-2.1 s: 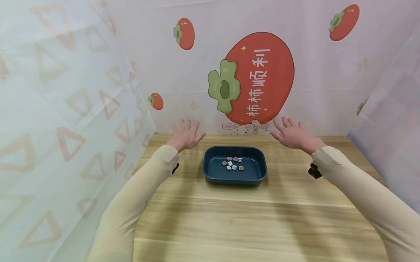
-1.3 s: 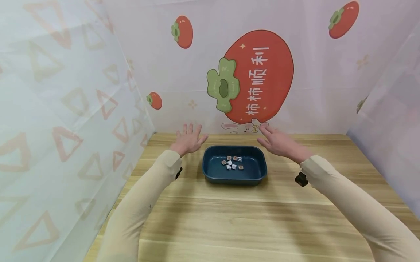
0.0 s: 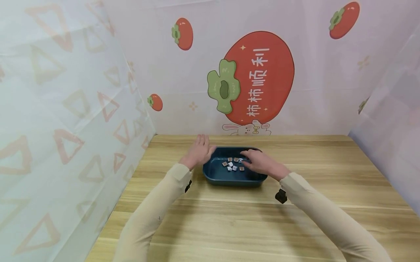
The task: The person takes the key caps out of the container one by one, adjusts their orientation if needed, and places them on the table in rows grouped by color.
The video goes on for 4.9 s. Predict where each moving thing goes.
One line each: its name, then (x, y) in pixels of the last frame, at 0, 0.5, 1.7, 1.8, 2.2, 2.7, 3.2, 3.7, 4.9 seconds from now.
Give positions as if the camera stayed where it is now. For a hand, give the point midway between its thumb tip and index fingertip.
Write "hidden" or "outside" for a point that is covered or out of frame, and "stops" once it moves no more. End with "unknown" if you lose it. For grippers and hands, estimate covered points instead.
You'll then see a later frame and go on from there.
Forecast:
white keycap: (234, 168) (234, 168) (234, 169) (234, 169) (236, 164) (242, 160) (258, 152) (271, 150) (279, 165)
left hand: (212, 141) (216, 145) (219, 148) stops
right hand: (242, 159) (236, 165) (233, 170) (233, 171) (235, 166) (242, 162) (257, 154) (269, 152) (278, 167)

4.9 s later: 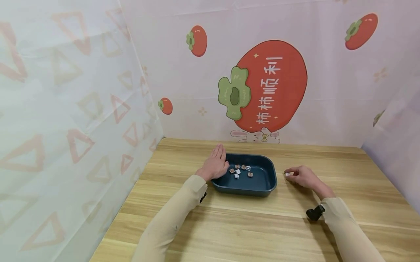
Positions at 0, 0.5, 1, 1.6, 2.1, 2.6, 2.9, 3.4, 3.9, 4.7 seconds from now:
right hand: (287, 176) (289, 176) (287, 174) (283, 162) (271, 160) (260, 165) (253, 168) (245, 174) (239, 176) (236, 177)

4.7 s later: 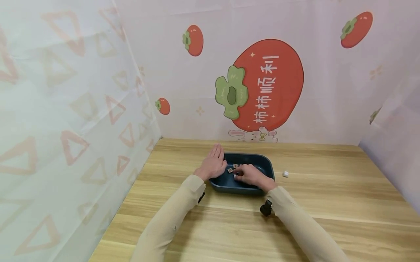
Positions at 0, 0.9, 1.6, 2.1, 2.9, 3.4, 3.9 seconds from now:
white keycap: (236, 175) (245, 169) (257, 166) (268, 166) (284, 168) (292, 173) (293, 175)
right hand: (234, 177) (244, 172) (256, 168) (267, 168) (283, 170) (290, 175) (292, 177)

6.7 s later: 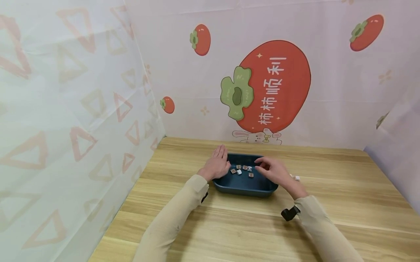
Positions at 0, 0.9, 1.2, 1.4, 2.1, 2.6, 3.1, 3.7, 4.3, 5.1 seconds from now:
white keycap: (239, 172) (239, 172) (239, 172) (239, 172) (238, 173) (240, 173) (247, 172) (256, 169) (265, 167) (286, 168)
right hand: (256, 167) (242, 173) (241, 173) (240, 172) (238, 176) (240, 175) (247, 174) (257, 171) (266, 170) (286, 172)

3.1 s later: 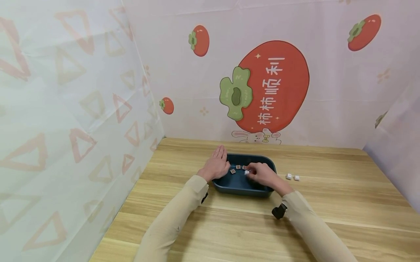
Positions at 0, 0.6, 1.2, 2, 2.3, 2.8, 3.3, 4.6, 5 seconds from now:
white keycap: (247, 172) (255, 169) (264, 167) (285, 168) (294, 171) (302, 174) (305, 178) hidden hidden
right hand: (247, 174) (257, 171) (265, 169) (285, 171) (293, 174) (301, 177) (305, 181) (295, 171) (287, 166)

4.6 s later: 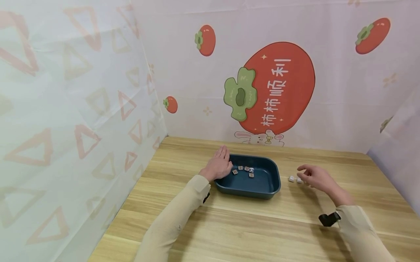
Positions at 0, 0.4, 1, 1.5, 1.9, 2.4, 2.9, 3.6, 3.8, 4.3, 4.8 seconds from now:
white keycap: (251, 170) (251, 170) (251, 170) (251, 170) (251, 170) (251, 170) (251, 169) (252, 169) (253, 169) (258, 166) (265, 164)
right hand: (298, 174) (291, 168) (276, 166) (262, 165) (253, 168) (253, 170) (251, 169) (253, 169) (254, 169) (257, 167) (265, 166)

